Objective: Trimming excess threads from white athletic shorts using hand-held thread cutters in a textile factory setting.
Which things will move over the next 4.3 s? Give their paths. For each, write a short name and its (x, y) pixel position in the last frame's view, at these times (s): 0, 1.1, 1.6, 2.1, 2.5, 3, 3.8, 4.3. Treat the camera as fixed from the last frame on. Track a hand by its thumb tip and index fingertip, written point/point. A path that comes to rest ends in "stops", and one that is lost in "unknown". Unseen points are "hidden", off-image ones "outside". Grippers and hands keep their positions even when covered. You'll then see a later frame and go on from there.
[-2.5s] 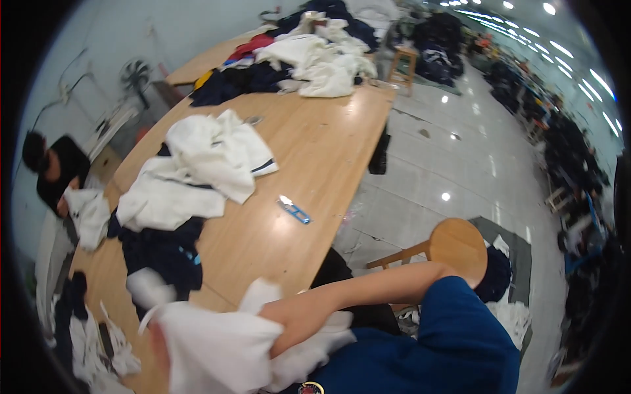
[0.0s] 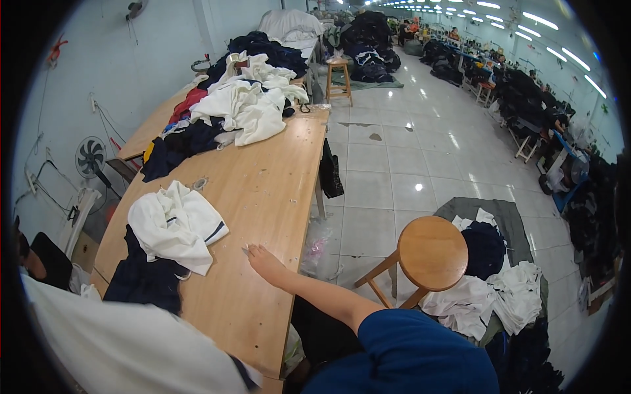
white athletic shorts: (123, 350) (206, 343) (200, 343) (207, 343) (220, 357) (213, 355) (215, 352) (201, 352)
blue thread cutter: (249, 252) (217, 334) (215, 365) (187, 342) (176, 325) (226, 321) (233, 321) (263, 309)
left hand: (75, 333)/(69, 330) (213, 388)/(210, 382) (208, 373)/(215, 376) (190, 369)/(190, 367) (145, 389)/(140, 382) (174, 393)/(171, 385) outside (205, 393)/(210, 390)
right hand: (258, 261)/(250, 248) (222, 343)/(224, 343) (218, 374)/(210, 361) (194, 352)/(192, 345) (192, 332)/(184, 323) (233, 334)/(223, 329) (238, 332)/(243, 333) (248, 322)/(250, 321)

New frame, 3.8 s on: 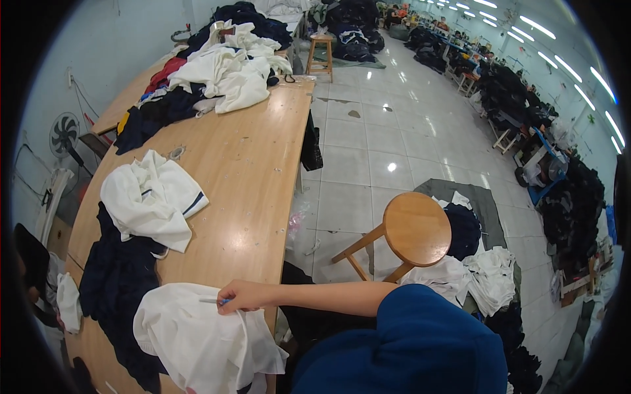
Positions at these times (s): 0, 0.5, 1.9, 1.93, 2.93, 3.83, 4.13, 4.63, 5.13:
white athletic shorts: (205, 340) (205, 338) (189, 350) (189, 351) (192, 329) stops
blue thread cutter: (217, 301) (240, 290) (244, 327) (244, 325) (225, 333) (226, 340) (225, 339) (231, 349) (234, 348)
left hand: (182, 391)/(201, 390) (195, 385)/(200, 381) (223, 346)/(219, 336) (223, 347)/(219, 336) (221, 356)/(201, 340) (220, 350)/(206, 337) (222, 351)/(208, 336) (225, 355)/(212, 335) (227, 356)/(213, 336)
right hand: (225, 314)/(229, 315) (235, 302)/(236, 300) (241, 340)/(232, 338) (240, 339)/(233, 336) (227, 351)/(220, 339) (231, 351)/(229, 338) (235, 351)/(230, 339) (242, 354)/(233, 344) (247, 356)/(237, 344)

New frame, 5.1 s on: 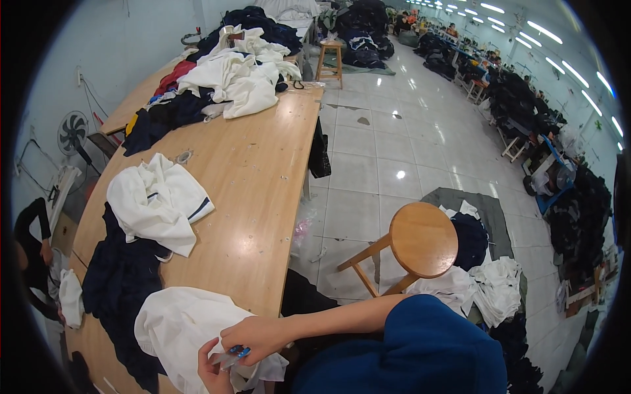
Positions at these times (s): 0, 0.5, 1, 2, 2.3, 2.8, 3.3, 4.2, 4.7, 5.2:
white athletic shorts: (195, 333) (194, 334) (193, 335) (194, 335) (194, 336) (191, 338) (192, 338) (186, 360) stops
blue thread cutter: (234, 355) (235, 356) (233, 359) (236, 363) (246, 364) (231, 357) (233, 365) (244, 330) (243, 331) (257, 345)
right hand: (246, 362)/(236, 351) (246, 364)/(237, 352) (245, 364)/(237, 351) (248, 367)/(238, 356) (259, 364)/(246, 355) (248, 365)/(238, 354) (246, 365)/(235, 356) (241, 344)/(236, 341) (243, 349)/(224, 338) (255, 352)/(238, 351)

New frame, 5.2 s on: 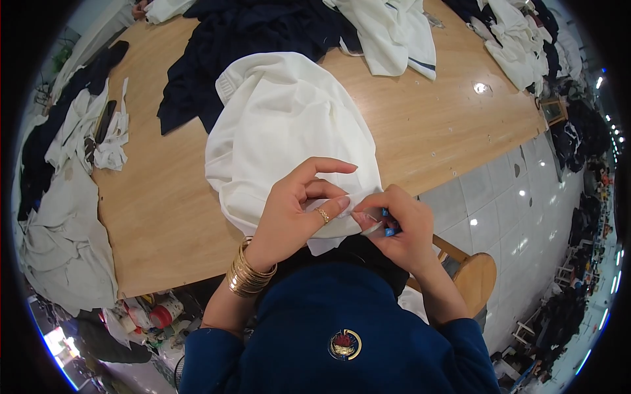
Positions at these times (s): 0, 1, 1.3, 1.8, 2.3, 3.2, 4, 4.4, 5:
white athletic shorts: (291, 143) (287, 144) (290, 143) (293, 145) (313, 135) (327, 137) stops
blue thread cutter: (388, 223) (420, 206) (395, 204) (400, 203) (386, 208) (338, 169) (328, 180) (328, 184) (334, 177)
left hand: (345, 202)/(348, 170) (343, 198)/(347, 166) (342, 192)/(345, 161) (336, 190)/(335, 162) (339, 195)/(333, 165) (297, 171)/(290, 153) (272, 165)/(284, 160) (291, 174)/(286, 157) (310, 201)/(309, 177)
right hand: (368, 222)/(365, 205) (388, 208)/(399, 184) (364, 208)/(371, 199) (362, 210)/(370, 212) (355, 209)/(357, 199) (315, 181)/(315, 175) (319, 194)/(326, 182) (322, 199)/(327, 185) (326, 204)/(332, 189)

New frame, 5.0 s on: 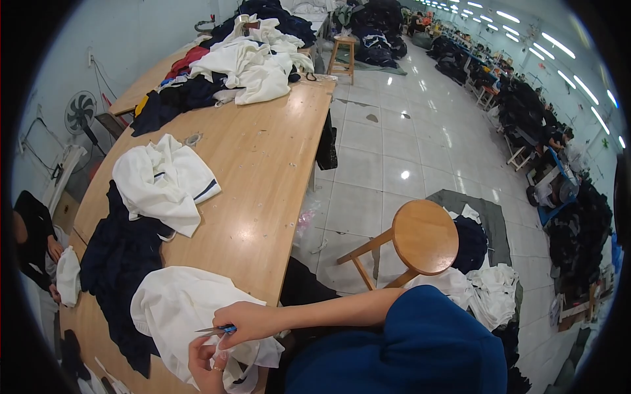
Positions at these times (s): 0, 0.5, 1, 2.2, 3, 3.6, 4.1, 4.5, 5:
white athletic shorts: (195, 317) (195, 317) (189, 318) (185, 338) (185, 336) (186, 337) (190, 327) (197, 322) (193, 322)
blue thread cutter: (218, 330) (222, 324) (237, 335) (247, 321) (246, 322) (248, 309) (237, 331) (230, 276) (216, 320)
left hand: (223, 352)/(211, 341) (219, 350)/(223, 348) (219, 342)/(229, 345) (222, 335)/(234, 343) (225, 331)/(237, 339) (226, 334)/(237, 342) (223, 342)/(231, 347) (222, 340)/(229, 344) (207, 357)/(204, 352)
right hand: (227, 347)/(227, 334) (228, 336)/(228, 325) (235, 339)/(225, 331) (255, 332)/(242, 310) (253, 331)/(241, 313) (254, 319)/(247, 301) (241, 333)/(235, 328) (236, 281)/(228, 272) (228, 327)/(225, 317)

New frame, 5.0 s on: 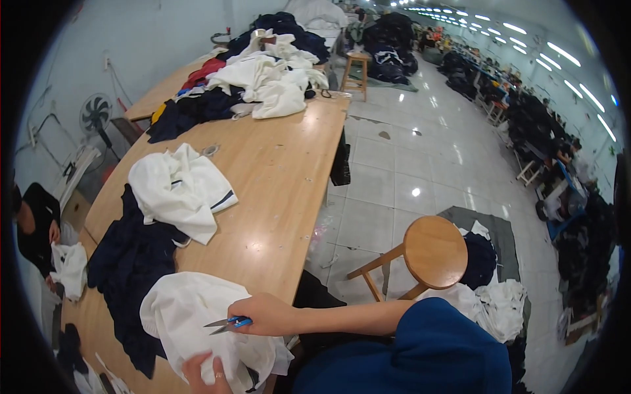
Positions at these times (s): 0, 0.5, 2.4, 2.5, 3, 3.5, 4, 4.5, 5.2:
white athletic shorts: (205, 325) (204, 327) (197, 345) stops
blue thread cutter: (229, 324) (265, 370) (269, 328) (278, 341) (303, 349) (270, 328) (269, 320) (258, 311) (260, 302)
left hand: (217, 360)/(213, 355) (220, 359)/(223, 349) (242, 353)/(229, 343) (244, 352)/(233, 342) (245, 351)/(232, 341) (244, 350)/(234, 340) (244, 349)/(234, 340) (240, 355)/(225, 343) (230, 348)/(245, 347)
right hand: (240, 332)/(238, 322) (269, 360)/(257, 354) (269, 335)/(261, 323) (267, 344)/(256, 333) (297, 365)/(291, 357) (272, 336)/(269, 318) (270, 333)/(264, 317) (255, 327)/(253, 322) (247, 316)/(242, 308)

